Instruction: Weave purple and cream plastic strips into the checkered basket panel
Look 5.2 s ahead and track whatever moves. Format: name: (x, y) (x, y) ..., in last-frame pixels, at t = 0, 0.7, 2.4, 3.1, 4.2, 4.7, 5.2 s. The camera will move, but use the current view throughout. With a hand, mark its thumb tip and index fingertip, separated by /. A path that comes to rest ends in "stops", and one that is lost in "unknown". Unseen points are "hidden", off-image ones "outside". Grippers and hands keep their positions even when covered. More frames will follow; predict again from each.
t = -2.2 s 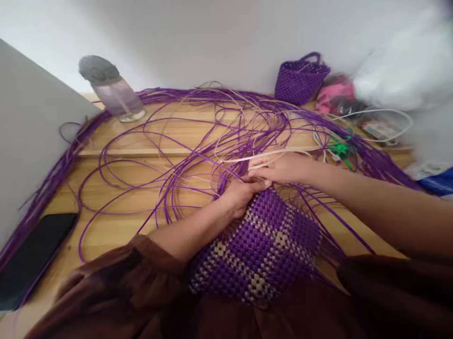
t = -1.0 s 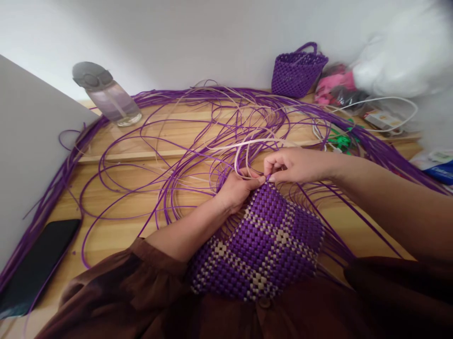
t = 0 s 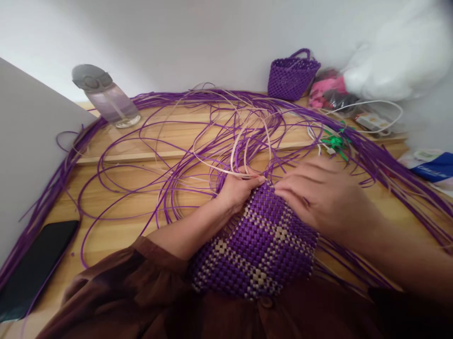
cream plastic strip: (259, 122) (263, 133) (265, 132) (253, 155) (236, 153) (278, 116) (266, 132)
left hand: (270, 180)/(256, 180) (272, 178)/(258, 180) (273, 180)/(264, 182) (272, 182)/(266, 183) (267, 194)/(255, 191) (268, 191)/(254, 185) (268, 190)/(256, 184)
right hand: (279, 191)/(276, 192) (277, 201)/(283, 207) (281, 140)/(288, 149) (273, 145)/(272, 156) (246, 175)/(246, 173) outside/(308, 12) (286, 134)/(307, 138)

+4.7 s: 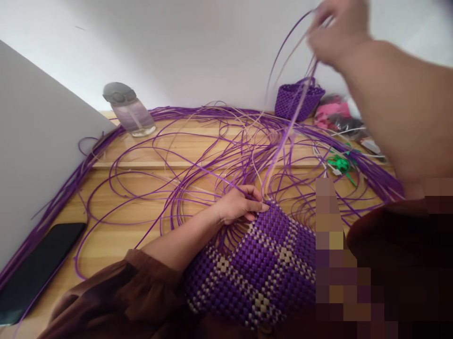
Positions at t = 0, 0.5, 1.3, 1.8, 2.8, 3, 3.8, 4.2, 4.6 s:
cream plastic strip: (285, 137) (273, 151) (265, 172) (278, 164) (250, 171) (250, 172) (279, 233) (278, 235) (280, 240)
right hand: (313, 33)/(314, 53) (293, 154)/(313, 160) (271, 177)/(273, 195) (278, 194)/(272, 189) (262, 194)/(261, 197) (264, 196)/(263, 202) (267, 194)/(255, 199) (270, 183)/(275, 189) (250, 188)/(255, 192)

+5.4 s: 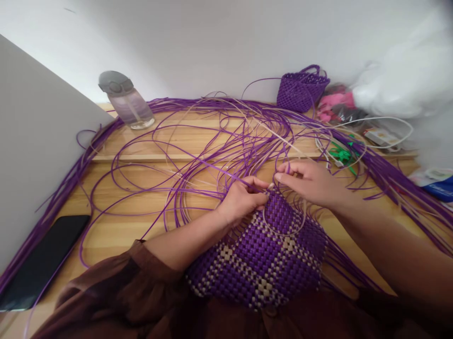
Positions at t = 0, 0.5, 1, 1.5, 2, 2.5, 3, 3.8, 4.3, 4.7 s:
cream plastic strip: (280, 234) (279, 231) (277, 230) (279, 231) (281, 231) (274, 218) (281, 203) (278, 164) (287, 172) (287, 173)
left hand: (271, 200)/(268, 189) (277, 194)/(268, 189) (274, 189)/(266, 198) (279, 187)/(268, 192) (278, 184)/(267, 193) (279, 187)/(268, 194) (279, 189)/(268, 193) (278, 192)/(269, 192) stops
right hand: (276, 175)/(284, 183) (277, 189)/(273, 184) (276, 191)/(274, 190) (276, 189)/(277, 194) (277, 192)/(283, 200) (277, 222)/(282, 208) (301, 218)/(292, 219) (276, 181)/(274, 188) (298, 195)/(294, 194) (288, 241)/(283, 242)

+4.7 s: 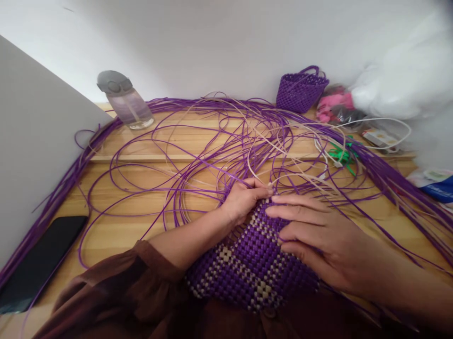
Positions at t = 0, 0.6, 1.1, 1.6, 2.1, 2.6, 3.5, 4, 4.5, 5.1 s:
purple plastic strip: (226, 173) (229, 175) (229, 175) (227, 174) (228, 175) (282, 196) (290, 219) (290, 199) (297, 213) (277, 193)
right hand: (288, 242)/(283, 244) (280, 190)/(277, 190) (278, 186)/(279, 190) (280, 187)/(280, 190) (279, 184)/(278, 189) (275, 191)/(270, 191) (288, 216)/(272, 211) (309, 208)/(296, 202) (319, 228)/(314, 230) (281, 195)/(279, 197)

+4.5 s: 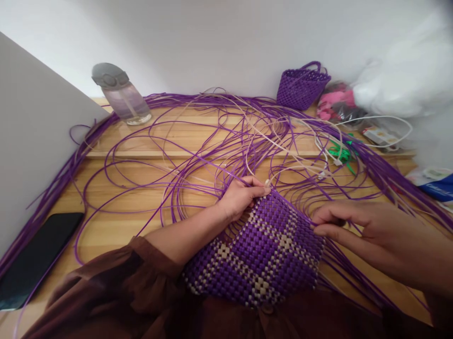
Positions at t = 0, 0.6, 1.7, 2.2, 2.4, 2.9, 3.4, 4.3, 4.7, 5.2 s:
cream plastic strip: (285, 169) (286, 169) (274, 151) (287, 178) (287, 179) (287, 187) (289, 187) (288, 188) (288, 191) (273, 150)
purple plastic strip: (296, 211) (277, 191) (237, 176) (239, 175) (240, 174) (241, 173) (237, 177) (233, 177) stops
right hand: (318, 226)/(313, 228) (280, 192)/(278, 195) (250, 181)/(263, 195) unknown

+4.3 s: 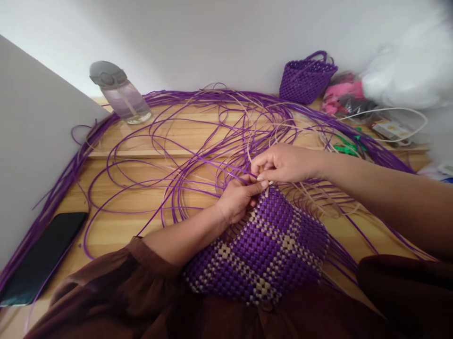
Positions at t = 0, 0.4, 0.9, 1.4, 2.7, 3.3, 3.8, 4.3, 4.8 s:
cream plastic strip: (290, 186) (290, 190) (274, 147) (273, 151) (276, 194) (274, 187) (275, 195) (275, 156) (277, 154)
purple plastic strip: (234, 175) (232, 176) (231, 175) (230, 173) (226, 167) (231, 164) (230, 168) stops
left hand: (274, 183)/(262, 187) (275, 182)/(263, 184) (273, 184)/(259, 186) (272, 184)/(258, 186) (273, 181)/(259, 183) (272, 183)/(267, 187) (281, 183)/(268, 187) (278, 184)/(267, 188) (284, 190)/(268, 187)
right hand: (265, 181)/(261, 183) (259, 182)/(258, 180) (266, 182)/(269, 182) (271, 182)/(269, 182) (281, 207)/(282, 213) (272, 202)/(274, 208) (275, 175)/(273, 182) (276, 134)/(280, 143) (278, 174)/(269, 171)

